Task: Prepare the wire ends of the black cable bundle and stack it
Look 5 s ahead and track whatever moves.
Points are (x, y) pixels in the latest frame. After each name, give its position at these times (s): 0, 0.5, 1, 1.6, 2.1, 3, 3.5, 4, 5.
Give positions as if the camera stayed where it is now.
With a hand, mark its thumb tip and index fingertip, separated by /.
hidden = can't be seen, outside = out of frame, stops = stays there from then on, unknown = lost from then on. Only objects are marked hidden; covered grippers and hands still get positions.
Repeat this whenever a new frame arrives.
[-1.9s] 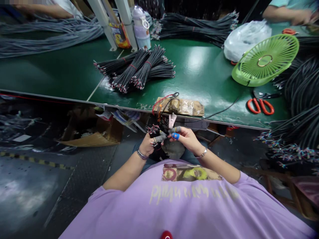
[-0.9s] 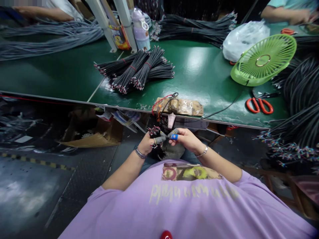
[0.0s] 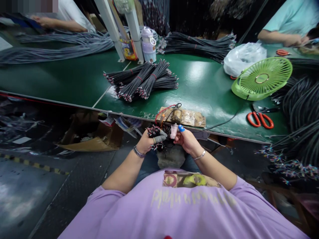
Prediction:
black cable bundle: (157, 135) (157, 137) (159, 139) (162, 144) (165, 148) (163, 147) (161, 147) (161, 146) (160, 152)
left hand: (166, 137)/(166, 135) (167, 139)/(167, 137) (168, 140)/(167, 138) (170, 147)/(168, 145) (173, 154)/(172, 149) (170, 148)/(168, 148) (171, 149)/(168, 148) (170, 148)/(167, 149) (168, 152)/(167, 150)
right hand: (179, 125)/(174, 133) (177, 126)/(172, 131) (176, 126)/(172, 129) (178, 134)/(173, 142) (170, 148)/(172, 144) (179, 142)/(174, 143) (177, 144)/(174, 144) (176, 144)/(173, 143) (176, 142)/(175, 148)

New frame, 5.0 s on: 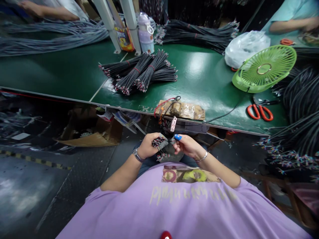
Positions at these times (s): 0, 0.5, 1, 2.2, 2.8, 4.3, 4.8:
left hand: (167, 145)/(166, 143) (164, 145)/(166, 142) (164, 138)/(164, 136) (167, 140)/(166, 139) (170, 147)/(171, 142) (167, 139)/(166, 140) (169, 144)/(167, 143)
right hand: (175, 135)/(175, 141) (175, 140)/(173, 141) (181, 119)/(174, 129) (179, 127)/(173, 132) (169, 141)/(170, 136) (173, 137)/(173, 137) (172, 139)/(172, 139)

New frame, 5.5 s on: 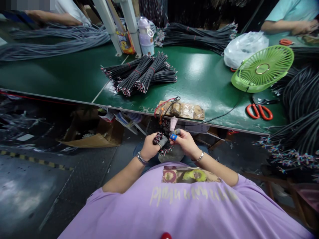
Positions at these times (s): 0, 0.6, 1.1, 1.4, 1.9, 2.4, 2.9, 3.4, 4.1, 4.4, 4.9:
black cable bundle: (160, 142) (159, 141) (159, 142) (162, 146) (159, 147) (158, 144) (158, 142) (158, 143) (154, 138) (156, 134) (159, 134)
left hand: (167, 140)/(165, 141) (167, 142)/(166, 142) (168, 143)/(167, 141) (161, 145)/(165, 140) (165, 144)/(166, 144) (166, 142)/(165, 142) (166, 142)/(164, 142) (166, 144)/(164, 143) (163, 137)/(164, 135) (166, 133)/(166, 130) (169, 134)/(168, 131)
right hand: (170, 137)/(173, 136) (173, 139)/(171, 137) (173, 136)/(174, 136) (171, 136)/(172, 141) (170, 145)/(171, 144) (173, 135)/(173, 136) (169, 148)/(172, 149) (171, 142)/(170, 141) (180, 121)/(175, 130) (175, 119)/(170, 125) (176, 117)/(171, 122)

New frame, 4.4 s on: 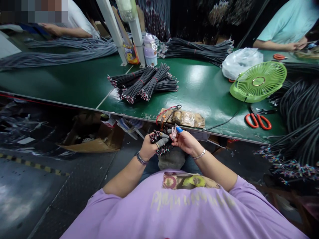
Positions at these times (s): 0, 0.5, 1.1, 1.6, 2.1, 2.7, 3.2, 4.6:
black cable bundle: (158, 141) (160, 141) (158, 148) (158, 160) (159, 168) (165, 151) (166, 149) (166, 152)
left hand: (168, 140)/(168, 137) (170, 141)/(169, 138) (167, 148)/(166, 145) (167, 163)/(164, 160) (170, 176)/(167, 169) (173, 154)/(171, 153) (170, 147)/(169, 146) (170, 149)/(170, 149)
right hand: (176, 126)/(172, 132) (178, 125)/(172, 129) (184, 134)/(178, 142) (198, 148)/(193, 152) (170, 171)/(169, 165) (173, 149)/(172, 147) (179, 142)/(176, 144) (178, 145)/(176, 145)

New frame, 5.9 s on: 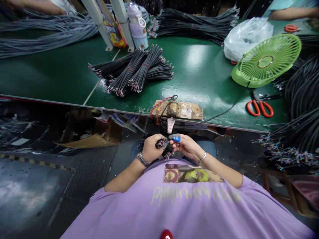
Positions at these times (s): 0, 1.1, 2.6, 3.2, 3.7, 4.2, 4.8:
black cable bundle: (163, 147) (162, 146) (160, 138) (161, 140) (164, 142) (160, 142) (160, 142)
left hand: (164, 144)/(166, 143) (170, 149)/(167, 146) (170, 140)/(166, 136) (170, 141)/(166, 141) (169, 144)/(170, 137) (168, 141)/(166, 142) (168, 142)/(166, 143)
right hand: (174, 138)/(173, 139) (171, 140)/(174, 142) (174, 118)/(168, 125) (176, 129)/(172, 134) (167, 142)/(170, 138) (170, 140)/(169, 138) (174, 136)/(172, 136)

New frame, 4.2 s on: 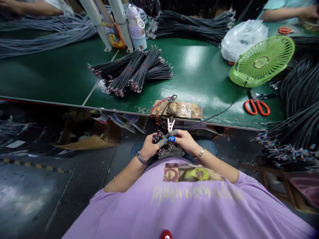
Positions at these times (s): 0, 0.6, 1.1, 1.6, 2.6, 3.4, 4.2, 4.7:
black cable bundle: (160, 141) (160, 142) (159, 141) (159, 141) (155, 137) (156, 136) (158, 138) (161, 141)
left hand: (168, 141)/(166, 141) (168, 142)/(166, 142) (168, 141)/(166, 138) (168, 141)/(165, 141) (165, 136)/(164, 136) (166, 135)/(165, 135) (167, 138)/(164, 139) (170, 145)/(168, 142)
right hand: (170, 140)/(169, 137) (174, 136)/(172, 135) (171, 140)/(171, 137) (172, 139)/(172, 137) (176, 117)/(170, 127) (175, 117)/(167, 125) (177, 124)/(173, 134) (165, 140)/(167, 137)

